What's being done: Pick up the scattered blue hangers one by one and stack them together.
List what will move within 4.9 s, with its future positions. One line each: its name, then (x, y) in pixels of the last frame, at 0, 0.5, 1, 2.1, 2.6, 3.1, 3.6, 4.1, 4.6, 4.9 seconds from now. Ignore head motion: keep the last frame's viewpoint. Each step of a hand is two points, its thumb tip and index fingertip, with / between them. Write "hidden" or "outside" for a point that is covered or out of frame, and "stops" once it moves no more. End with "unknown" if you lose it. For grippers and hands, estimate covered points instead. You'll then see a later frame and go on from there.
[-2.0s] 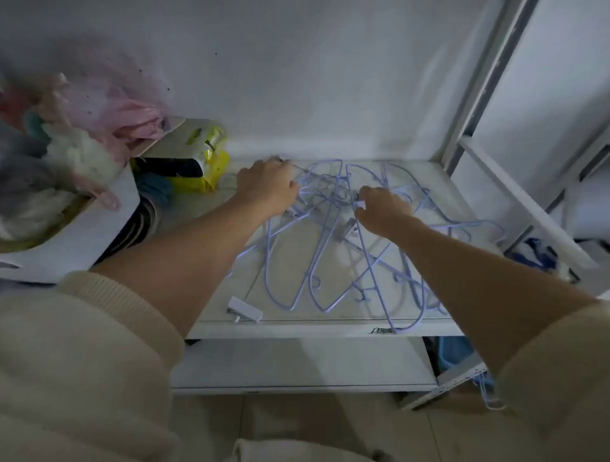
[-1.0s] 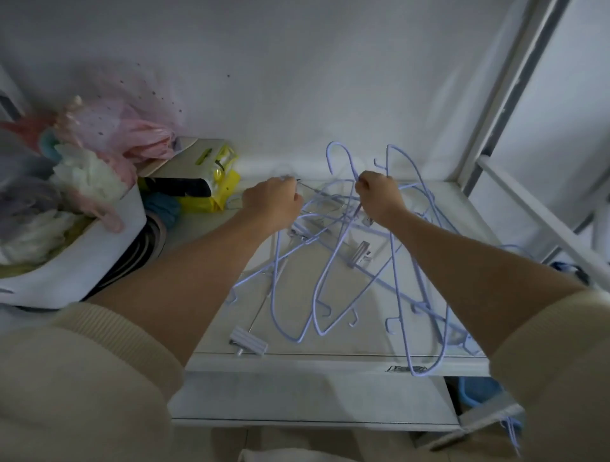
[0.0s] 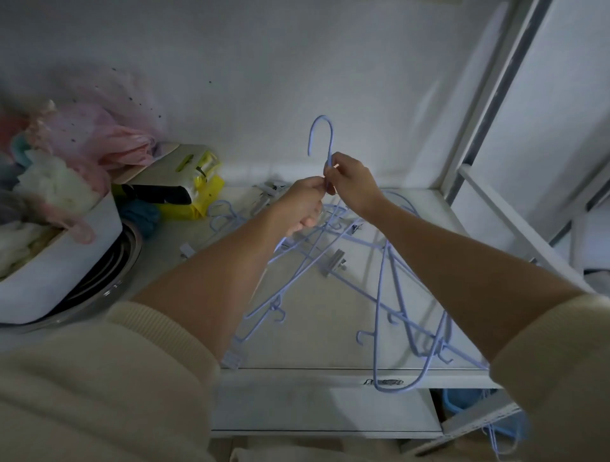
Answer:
blue wire hanger: (307, 246) (314, 266) (302, 251) (320, 182) (348, 195) (364, 194) (339, 224) (324, 232) (277, 228) (278, 229)
blue wire hanger: (404, 295) (404, 295) (404, 295) (404, 295) (404, 295) (404, 295) (402, 308) (400, 301) (416, 275) (402, 245)
left hand: (322, 186)/(331, 196) (323, 216)/(334, 217) (320, 203)/(323, 208) (292, 157)/(286, 144) (350, 177)/(358, 180) (359, 135)/(381, 155) (345, 153)/(347, 166) (329, 155)/(331, 168) (293, 139)/(292, 153) (301, 149)/(310, 165)
right hand: (329, 170)/(329, 181) (326, 197)/(333, 207) (321, 182)/(325, 196) (320, 124)/(313, 130) (351, 146)/(347, 151) (366, 140)/(363, 155) (419, 285)/(426, 281) (435, 261)/(430, 266) (427, 200)/(427, 210) (408, 184)/(396, 165)

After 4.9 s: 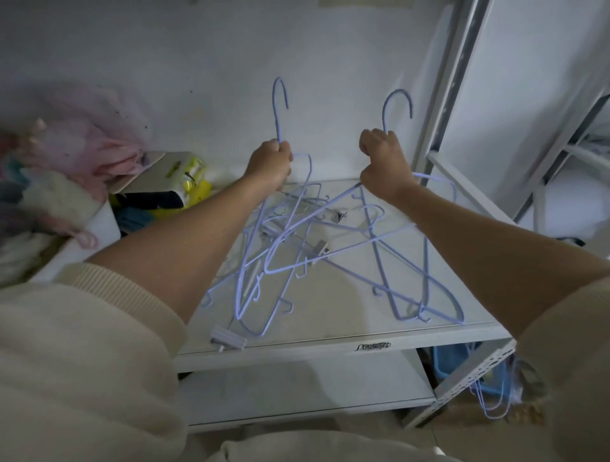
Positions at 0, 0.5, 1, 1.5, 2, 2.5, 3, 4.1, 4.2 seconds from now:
blue wire hanger: (269, 219) (302, 230) (288, 231) hidden hidden hidden hidden hidden hidden
blue wire hanger: (367, 211) (305, 224) (295, 229) hidden hidden hidden hidden hidden hidden
blue wire hanger: (367, 257) (367, 257) (367, 257) (371, 253) (371, 250) (374, 239) (345, 228) (285, 237) (282, 238)
stack of blue hangers: hidden hidden (293, 231) (279, 216) (256, 226) (237, 243) (225, 236) (228, 253) (231, 253)
left hand: (283, 147)/(292, 160) (298, 169)/(305, 164) (276, 164)/(284, 162) (276, 154)/(280, 158) (260, 157)/(266, 159) (238, 172)/(245, 172) (222, 162)/(229, 166) (246, 185)/(251, 192) (245, 184)/(250, 191)
right hand: (378, 170)/(366, 154) (285, 155)/(287, 156) (307, 156)/(302, 165) (374, 220)/(375, 225) (373, 217)/(373, 223) (383, 194)/(382, 202) (345, 161)/(335, 165) (279, 168)/(270, 175) (275, 170)/(267, 178)

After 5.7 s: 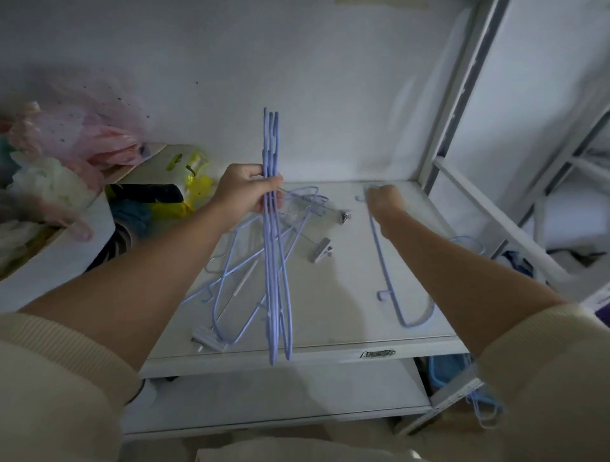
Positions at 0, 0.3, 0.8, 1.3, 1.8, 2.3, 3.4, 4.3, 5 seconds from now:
blue wire hanger: (404, 250) (410, 248) (406, 253) (415, 255) (410, 197) (355, 213) (213, 238) hidden hidden
blue wire hanger: (257, 262) (257, 262) (257, 262) (257, 262) (257, 262) (257, 262) (257, 262) (254, 256) (271, 237)
stack of blue hangers: (275, 248) (310, 241) (327, 243) (317, 242) (283, 234) (258, 235) (209, 240) (197, 238) (205, 231)
left hand: (280, 179)/(281, 180) (311, 181)/(310, 180) (327, 184)/(327, 184) (314, 183)/(311, 182) (281, 174)/(282, 176) (267, 168)/(272, 172) (221, 170)/(224, 171) (201, 168)/(205, 171) (206, 159)/(211, 162)
right hand: (371, 191)/(368, 199) (426, 226)/(430, 225) (434, 246)/(434, 244) (434, 235)/(433, 231) (427, 158)/(427, 166) (339, 174)/(309, 140) (245, 175)/(247, 173) (292, 235)/(280, 229) (312, 225)/(302, 214)

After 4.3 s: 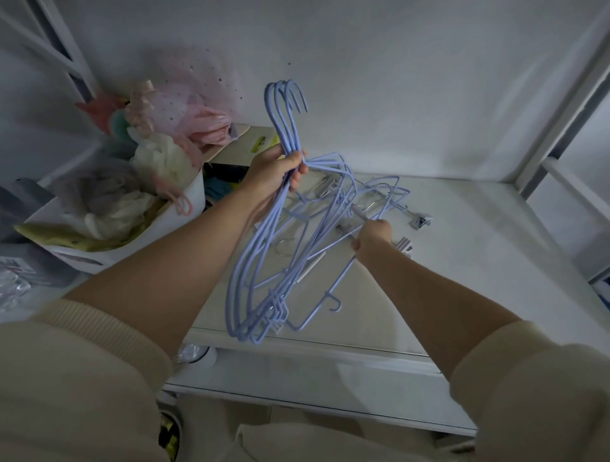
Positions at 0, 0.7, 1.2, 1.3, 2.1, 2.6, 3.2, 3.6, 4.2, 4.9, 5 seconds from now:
blue wire hanger: (334, 248) (354, 231) (380, 221) (384, 221) (475, 206) (487, 178) (434, 182) (420, 195) (403, 212) (494, 186) (496, 187)
stack of blue hangers: (286, 224) (297, 219) (311, 234) (307, 228) (300, 213) (328, 218) (376, 220) (373, 224) (345, 240) (314, 215) (308, 214)
left hand: (298, 154)/(303, 158) (307, 145)/(314, 149) (324, 160)/(333, 167) (318, 154)/(328, 161) (310, 135)/(319, 143) (346, 147)/(352, 149) (405, 137)/(395, 146) (398, 162)/(395, 159) (378, 179)/(374, 175) (341, 148)/(342, 155) (333, 145)/(333, 153)
right hand: (371, 231)/(359, 222) (396, 223)/(386, 209) (421, 218)/(413, 204) (426, 220)/(419, 207) (520, 219)/(522, 201) (527, 195)/(533, 180) (474, 200)/(484, 191) (449, 191)/(463, 189) (404, 143)/(402, 155) (536, 125)/(520, 131) (534, 125)/(522, 132)

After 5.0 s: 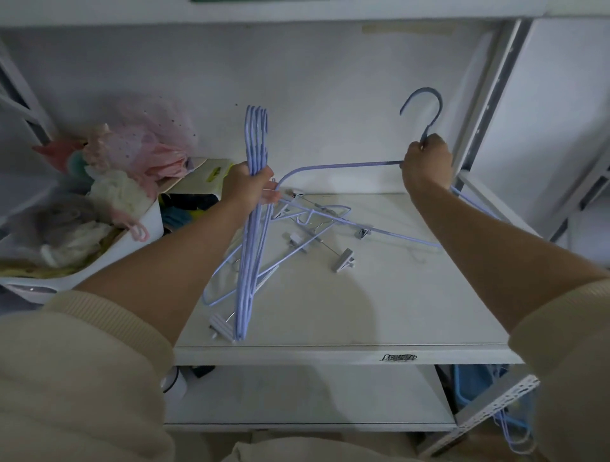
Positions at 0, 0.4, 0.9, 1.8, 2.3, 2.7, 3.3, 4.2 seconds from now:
blue wire hanger: (398, 195) (387, 219) (299, 237) hidden hidden hidden hidden hidden
blue wire hanger: (270, 246) (270, 246) (270, 246) (269, 244) (273, 249) (292, 233) (332, 227) (383, 205)
stack of blue hangers: (254, 231) (277, 225) (267, 239) (180, 235) (178, 232) (172, 221) (199, 223) (251, 233)
left hand: (270, 171)/(270, 178) (288, 166)/(291, 170) (286, 187)/(286, 178) (184, 189)/(188, 189) (183, 190)/(188, 191) (171, 174)/(175, 173) (199, 170)/(205, 171) (245, 155)/(253, 164)
right hand: (422, 147)/(415, 152) (379, 159)/(372, 160) (284, 174)/(275, 180) (251, 225)/(252, 228) (253, 225)/(260, 227) (271, 210)/(272, 208) (322, 191)/(323, 192) (359, 148)/(353, 157)

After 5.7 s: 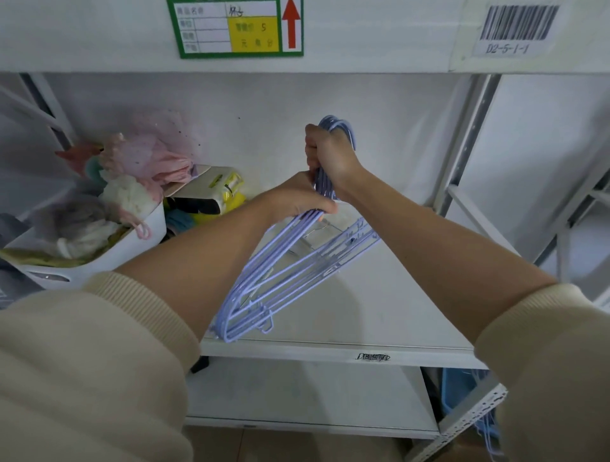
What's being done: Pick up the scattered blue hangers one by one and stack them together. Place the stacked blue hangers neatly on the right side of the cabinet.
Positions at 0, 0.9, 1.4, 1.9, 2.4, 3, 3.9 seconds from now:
stack of blue hangers: (310, 243) (314, 209) (318, 216) (359, 219) (397, 235) (403, 258) (412, 265)
left hand: (333, 208)/(331, 201) (300, 184)/(298, 184) (301, 182)/(297, 187) (309, 204)/(299, 186) (371, 249)/(369, 245) (377, 256)/(371, 259) (386, 254)/(376, 257)
right hand: (308, 142)/(326, 145) (304, 185)/(329, 187) (329, 183)/(341, 194) (379, 200)/(380, 211) (425, 238)/(423, 239) (429, 267)/(427, 269) (428, 255)/(433, 244)

